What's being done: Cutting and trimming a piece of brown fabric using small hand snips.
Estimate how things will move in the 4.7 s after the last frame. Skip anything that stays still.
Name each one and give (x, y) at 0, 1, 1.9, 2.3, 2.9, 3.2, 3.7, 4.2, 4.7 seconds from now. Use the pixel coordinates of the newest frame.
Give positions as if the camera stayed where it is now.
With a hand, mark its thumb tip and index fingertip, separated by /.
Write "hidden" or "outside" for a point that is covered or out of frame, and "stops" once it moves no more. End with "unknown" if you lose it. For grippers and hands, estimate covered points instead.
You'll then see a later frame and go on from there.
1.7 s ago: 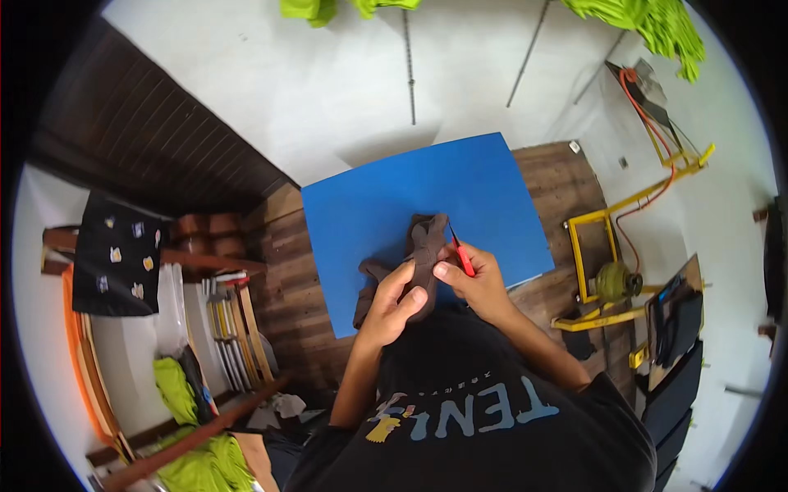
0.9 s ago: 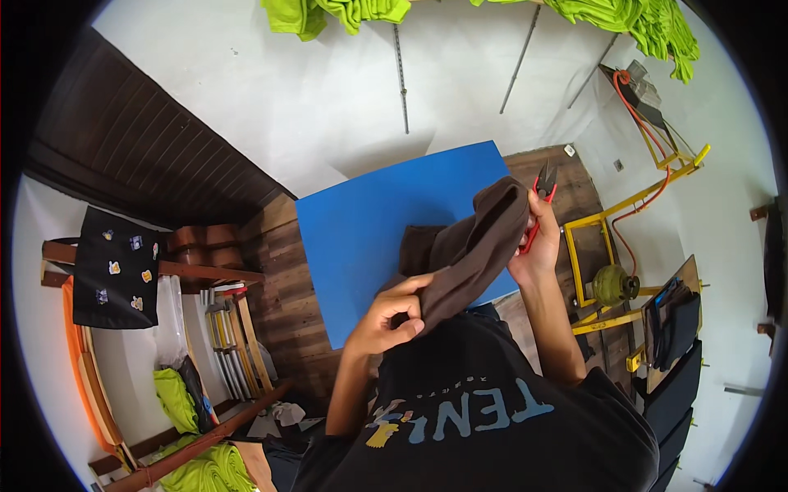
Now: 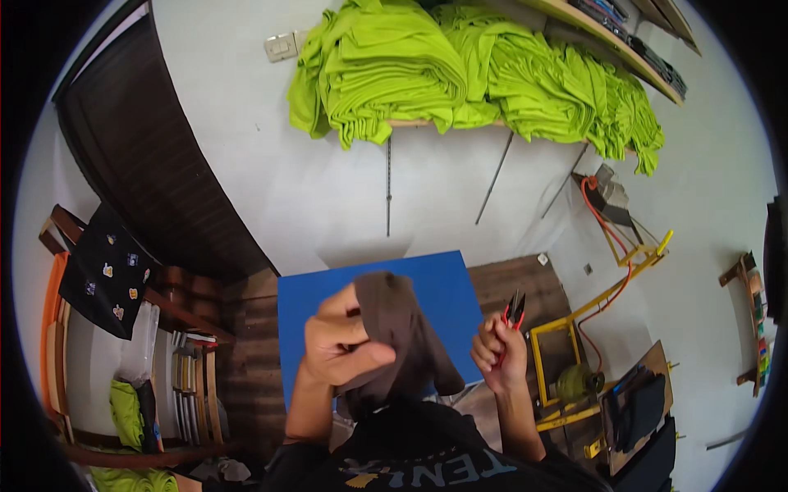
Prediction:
brown fabric piece: (396, 338) (463, 326) (463, 344) (465, 348) (468, 338) (464, 341) (466, 344) (467, 353) (467, 357)
red-handled thread snips: (511, 320) (528, 305) (505, 347) (494, 348) (494, 341) (490, 344) (496, 352) (486, 359) (493, 364)
left hand: (393, 355)/(391, 333) (440, 297)/(440, 279) (476, 349)/(474, 341) (486, 363)/(482, 345) (485, 357)/(483, 335) (481, 368)/(479, 344) (482, 364)/(482, 353) (485, 381)/(479, 349) (485, 382)/(483, 359)
right hand: (503, 321)/(490, 330) (507, 314)/(507, 306) (496, 356)/(504, 339) (484, 358)/(497, 340) (486, 350)/(496, 336) (483, 353)/(495, 341) (488, 359)/(500, 350) (480, 369)/(492, 356) (486, 372)/(499, 361)

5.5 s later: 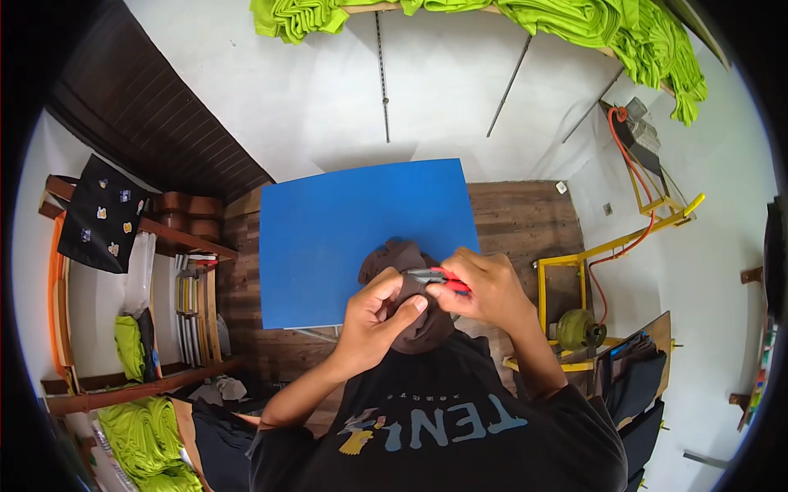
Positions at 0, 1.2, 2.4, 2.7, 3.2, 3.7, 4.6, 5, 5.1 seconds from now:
brown fabric piece: (409, 285) (403, 282) (404, 278) (405, 273) (407, 263) (410, 264) (417, 268) (415, 275) (415, 277)
red-handled thread snips: (440, 278) (441, 293) (447, 289) (454, 277) (460, 264) (460, 268) (459, 281) (466, 286) (466, 288)
left hand: (421, 302)/(418, 298) (422, 321)/(415, 302) (426, 303)/(427, 290) (424, 291)/(427, 278) (423, 274)/(426, 264) (425, 280)/(428, 266) (440, 294)/(437, 291) (433, 296)/(429, 292) (431, 296)/(427, 290)
right hand: (431, 289)/(452, 277) (427, 301)/(447, 290) (436, 299)/(457, 284) (441, 290)/(459, 272) (446, 275)/(467, 258) (446, 280)/(463, 261) (449, 290)/(470, 278) (450, 295)/(472, 282) (450, 297)/(473, 282)

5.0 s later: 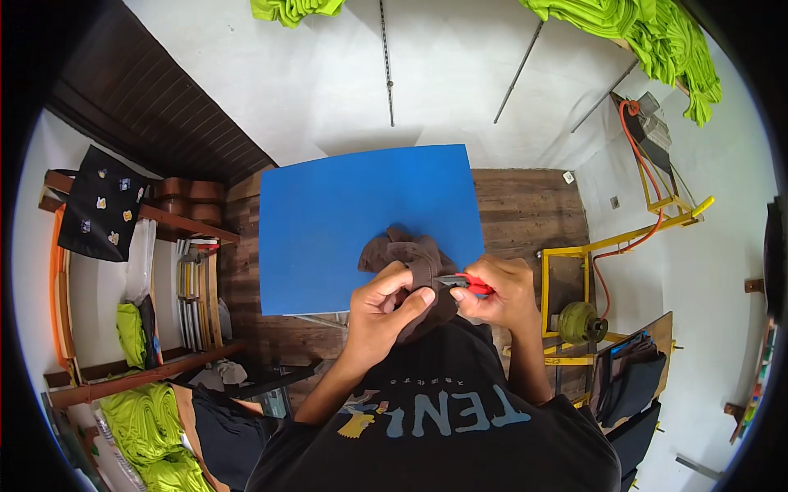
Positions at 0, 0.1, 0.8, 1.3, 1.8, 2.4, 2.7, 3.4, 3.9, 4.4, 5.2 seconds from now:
red-handled thread snips: (465, 283) (466, 285) (456, 287) (457, 287) (468, 278) (439, 269) (446, 259) (452, 282) (449, 297) (457, 281) (462, 266)
left hand: (431, 293)/(427, 289) (428, 292)/(425, 286) (427, 296)/(397, 256) (428, 294)/(395, 247) (419, 291)/(386, 245) (396, 272)/(409, 265) (416, 277)/(425, 263) (433, 309)/(427, 291) (432, 312)/(420, 309) (439, 323)/(440, 283) (378, 258)/(403, 289)
right hand: (448, 291)/(472, 279) (449, 294)/(473, 279) (442, 298)/(464, 283) (444, 294)/(466, 283) (449, 286)/(466, 278) (421, 283)/(435, 262) (430, 273)/(443, 254) (440, 294)/(459, 282) (437, 306)/(456, 295) (442, 293)/(460, 281) (437, 276)/(453, 271)

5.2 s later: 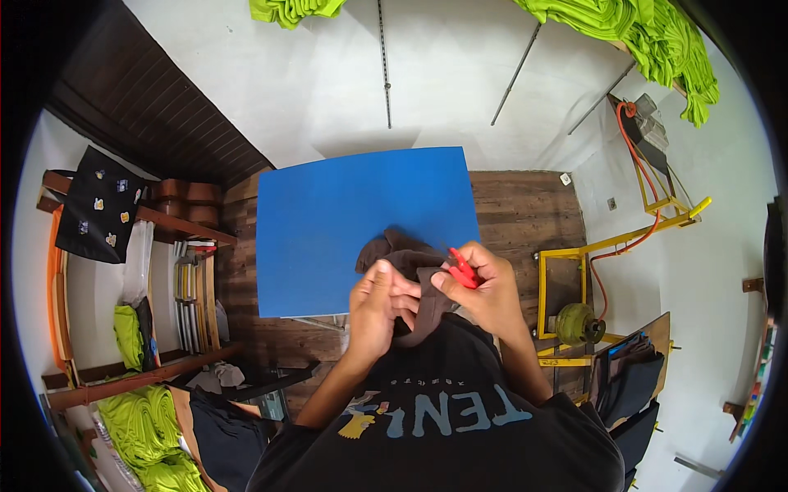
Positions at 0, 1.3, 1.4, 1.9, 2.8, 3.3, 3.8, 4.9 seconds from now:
brown fabric piece: (416, 277) (384, 212) (372, 207) (316, 245) (304, 247) (309, 248) (316, 252) (314, 266)
red-handled thread snips: (461, 268) (455, 214) (461, 225) (366, 251) (345, 242) (340, 249) (343, 254) (342, 263)
left hand: (377, 261)/(401, 291) (363, 232)/(380, 170) (346, 221)/(363, 159) (313, 263)/(328, 229) (306, 280)/(323, 230) (316, 273)/(326, 230) (314, 258)/(324, 253) (317, 293)/(328, 252)
right hand: (436, 278)/(451, 273) (419, 219)/(433, 205) (413, 233)/(436, 226) (348, 269)/(360, 240) (334, 252)/(345, 236) (333, 257)/(343, 243) (337, 263)/(348, 250) (334, 271)/(350, 259)

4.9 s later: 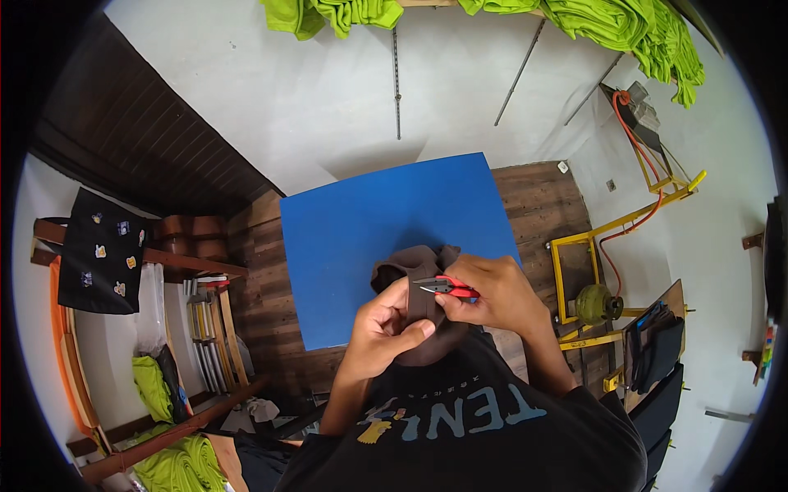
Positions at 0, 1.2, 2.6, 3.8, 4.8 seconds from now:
left hand: (432, 322)/(432, 279) (431, 312)/(432, 280) (432, 321)/(429, 272) (434, 324)/(436, 287) (433, 315)/(426, 296)

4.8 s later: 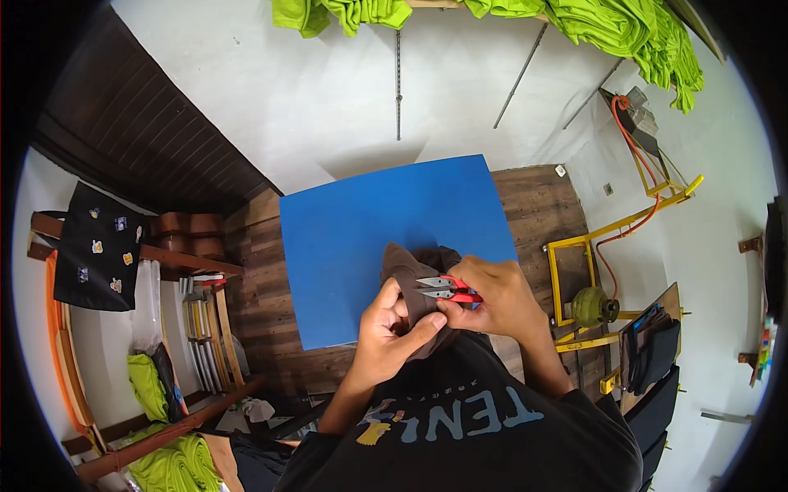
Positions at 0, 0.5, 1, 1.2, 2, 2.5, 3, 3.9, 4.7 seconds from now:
brown fabric piece: (416, 290) (418, 281) (426, 291) (426, 281) (421, 289) (424, 290) (425, 291) (412, 282) (407, 277)
red-handled thread snips: (451, 290) (453, 294) (455, 292) (452, 299) (451, 289) (455, 283) (445, 242) (457, 274) (443, 287)
left hand: (439, 312)/(431, 293) (433, 308)/(428, 304) (440, 323)/(437, 279) (431, 311)/(433, 283) (444, 331)/(440, 298) (446, 337)/(443, 292) (411, 261)/(426, 255) (401, 273)/(407, 253) (415, 293)/(414, 267)
right hand: (442, 300)/(456, 283) (444, 302)/(459, 288) (446, 302)/(461, 287) (444, 309)/(458, 293) (444, 301)/(457, 286) (443, 293)/(459, 279) (430, 256)/(437, 260) (439, 289)/(456, 277) (426, 301)/(449, 288)

